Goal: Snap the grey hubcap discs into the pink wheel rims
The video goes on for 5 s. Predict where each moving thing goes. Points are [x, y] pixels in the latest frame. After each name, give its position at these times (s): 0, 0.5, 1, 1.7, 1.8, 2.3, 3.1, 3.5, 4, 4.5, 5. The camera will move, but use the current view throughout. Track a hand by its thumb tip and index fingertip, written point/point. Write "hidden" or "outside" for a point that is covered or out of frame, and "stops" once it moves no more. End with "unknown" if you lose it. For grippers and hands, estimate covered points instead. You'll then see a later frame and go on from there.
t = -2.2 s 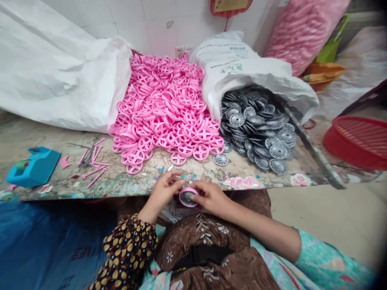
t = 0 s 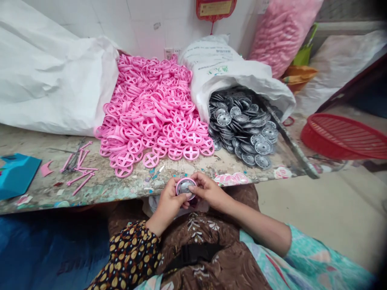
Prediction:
pink wheel rim: [186, 189] [176, 204] hidden hidden hidden hidden hidden hidden hidden hidden hidden
grey hubcap disc: [186, 189] [176, 205] hidden hidden hidden hidden hidden hidden hidden hidden hidden
pink wheel rim: [151, 160] [151, 160] [152, 159] [177, 168] [180, 172] [184, 182] hidden hidden hidden hidden hidden
grey hubcap disc: hidden hidden [218, 165] [197, 158] [182, 170] [184, 184] hidden hidden hidden hidden hidden
pink wheel rim: [124, 170] [124, 170] [124, 170] [124, 170] [124, 170] [124, 170] [130, 168] [138, 170] [184, 171] [187, 180] hidden
grey hubcap disc: hidden hidden hidden hidden [219, 164] [219, 164] [218, 163] [215, 164] [187, 168] [188, 182] hidden
left hand: [193, 192]/[185, 183] [172, 209]/[179, 199] [158, 169]/[157, 163] [170, 169]/[169, 169] [175, 172]/[174, 170] [183, 179]/[179, 178] [135, 173]/[134, 172] [140, 175]/[139, 173] [178, 169]/[178, 169] [186, 176]/[185, 176] [182, 174]/[187, 170]
right hand: [188, 188]/[188, 184] [238, 153]/[249, 140] [222, 159]/[225, 146] [200, 159]/[200, 152] [186, 171]/[184, 164] [184, 180]/[180, 177] [220, 164]/[217, 160] [214, 171]/[215, 162] [191, 162]/[187, 163] [188, 173]/[186, 173] [211, 180]/[205, 174]

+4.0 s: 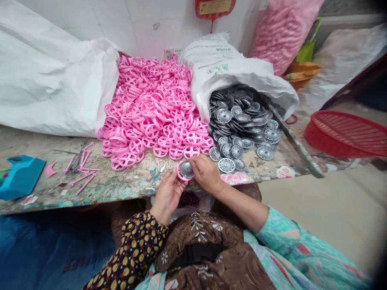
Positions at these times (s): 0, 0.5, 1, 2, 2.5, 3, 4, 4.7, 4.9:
pink wheel rim: [184, 171] [188, 180] hidden hidden hidden hidden hidden hidden hidden
grey hubcap disc: [187, 168] [188, 182] hidden hidden hidden hidden hidden hidden hidden
pink wheel rim: [192, 151] [192, 151] [192, 151] [188, 155] [187, 163] [186, 172] [183, 182] [187, 204] [179, 204]
grey hubcap disc: [226, 165] [226, 165] [226, 165] [193, 153] [187, 163] [186, 172] [182, 187] [187, 207] hidden
left hand: [179, 169]/[179, 169] [187, 176]/[185, 176] [183, 175]/[188, 170] [191, 159]/[188, 155] [186, 159]/[184, 163] [184, 170]/[183, 169] [182, 180]/[186, 177] [179, 185]/[176, 176] [172, 180]/[172, 174]
right hand: [192, 162]/[188, 163] [188, 174]/[187, 174] [212, 180]/[206, 174] [196, 151]/[196, 149] [191, 163]/[196, 164] [191, 168]/[196, 170] [186, 184]/[189, 180] [187, 202]/[185, 201] [195, 189]/[187, 182]

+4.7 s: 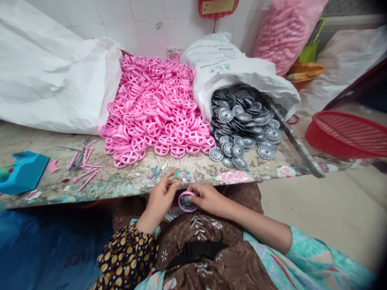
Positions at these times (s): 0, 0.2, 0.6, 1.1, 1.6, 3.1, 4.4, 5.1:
pink wheel rim: [187, 201] [180, 201] hidden hidden hidden hidden hidden hidden
pink wheel rim: hidden hidden [170, 152] [179, 176] [178, 178] [181, 201] hidden hidden
grey hubcap disc: [216, 154] [216, 154] [216, 150] [190, 167] [179, 177] [181, 203] hidden hidden
pink wheel rim: hidden hidden hidden [162, 148] [162, 148] [162, 148] [160, 149] [187, 173]
grey hubcap disc: [239, 163] [239, 163] [239, 163] [239, 163] [239, 163] [239, 163] [244, 164] [193, 168]
left hand: [180, 183]/[177, 174] [173, 177]/[173, 172] [175, 157]/[176, 152] [175, 182]/[176, 177] [178, 186]/[173, 172] [180, 195]/[184, 196] [162, 158]/[161, 151] [181, 174]/[179, 170]
right hand: [187, 199]/[186, 199] [196, 187]/[188, 180] [216, 157]/[215, 151] [192, 164]/[191, 159] [180, 175]/[179, 167] [182, 199]/[181, 194] [243, 167]/[241, 162] [195, 167]/[195, 164]

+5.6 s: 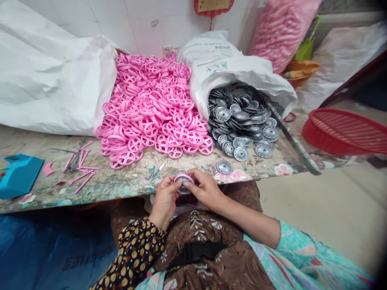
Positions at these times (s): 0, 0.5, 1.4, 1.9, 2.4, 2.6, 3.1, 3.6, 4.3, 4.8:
pink wheel rim: [184, 183] [184, 180] [184, 200] hidden hidden hidden hidden hidden hidden hidden
grey hubcap disc: [184, 185] [184, 182] [185, 201] hidden hidden hidden hidden hidden hidden hidden
pink wheel rim: hidden hidden hidden [164, 152] [174, 173] [173, 173] [173, 173] [174, 177] [185, 199] hidden
grey hubcap disc: [224, 167] [224, 167] [224, 167] [219, 171] [180, 168] [173, 170] [171, 171] [173, 180] [187, 203] hidden
pink wheel rim: [175, 151] [175, 151] [175, 151] [175, 151] [175, 151] [175, 151] [175, 151] [175, 151] [175, 151] [168, 160]
left hand: [183, 180]/[179, 178] [182, 179]/[179, 176] [179, 189]/[179, 180] [171, 160]/[174, 160] [177, 178]/[171, 169] [178, 179]/[169, 168] [176, 180]/[170, 167] [176, 183]/[173, 175] [168, 176]/[168, 169] [169, 167]/[171, 164]
right hand: [186, 182]/[184, 178] [188, 189]/[187, 181] [191, 196]/[185, 187] [218, 175]/[216, 169] [182, 165]/[183, 162] [176, 165]/[176, 164] [175, 168]/[175, 165] [177, 175]/[177, 171] [190, 207]/[182, 198] [239, 156]/[245, 148]

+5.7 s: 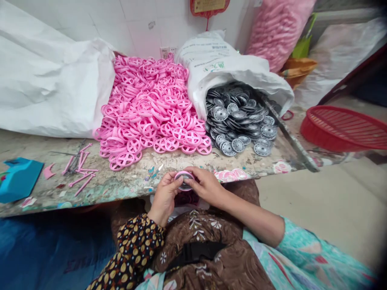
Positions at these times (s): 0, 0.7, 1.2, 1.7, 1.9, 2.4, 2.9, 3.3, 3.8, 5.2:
pink wheel rim: [160, 146] [160, 146] [171, 145] [180, 176] [182, 179] hidden hidden hidden hidden hidden
grey hubcap disc: [262, 149] [262, 147] [249, 149] [180, 176] [182, 181] hidden hidden hidden hidden hidden
pink wheel rim: hidden hidden hidden hidden hidden [122, 160] [146, 168] [163, 174] [185, 177] [185, 197]
grey hubcap disc: [238, 145] [238, 145] [238, 145] [238, 145] [238, 145] [238, 145] [240, 144] [224, 160] [206, 168] [185, 199]
left hand: [184, 178]/[179, 175] [168, 167]/[171, 162] [171, 154]/[172, 153] [179, 175]/[176, 171] [182, 177]/[177, 175] [133, 165]/[127, 159] [147, 171]/[143, 165] [169, 170]/[162, 167] [180, 175]/[182, 173] [172, 172]/[172, 167]
right hand: [186, 180]/[182, 174] [261, 150]/[268, 146] [248, 149]/[252, 142] [182, 174]/[183, 164] [183, 179]/[180, 173] [196, 193]/[190, 182] [238, 145]/[245, 139] [225, 162]/[218, 158] [203, 169]/[202, 164] [192, 200]/[184, 188]

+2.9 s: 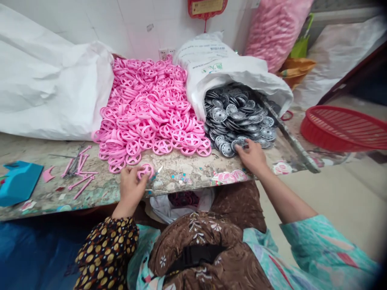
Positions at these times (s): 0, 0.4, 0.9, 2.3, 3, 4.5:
pink wheel rim: [145, 171] [163, 176] [185, 179] [185, 199] hidden hidden
grey hubcap disc: [239, 145] [223, 161] [206, 170] [184, 202] hidden hidden
pink wheel rim: hidden hidden hidden [163, 147] [168, 166] [181, 173]
grey hubcap disc: hidden hidden [228, 150] [228, 150] [226, 149] [181, 176]
left hand: [146, 174]/[143, 167] [169, 172]/[161, 169] [180, 177]/[181, 175] [171, 174]/[172, 169] [167, 172]/[166, 171] [181, 181]/[177, 174]
right hand: [237, 146]/[244, 140] [224, 164]/[217, 160] [202, 171]/[202, 166] [191, 202]/[183, 191] [222, 154]/[230, 144] [182, 177]/[180, 170]

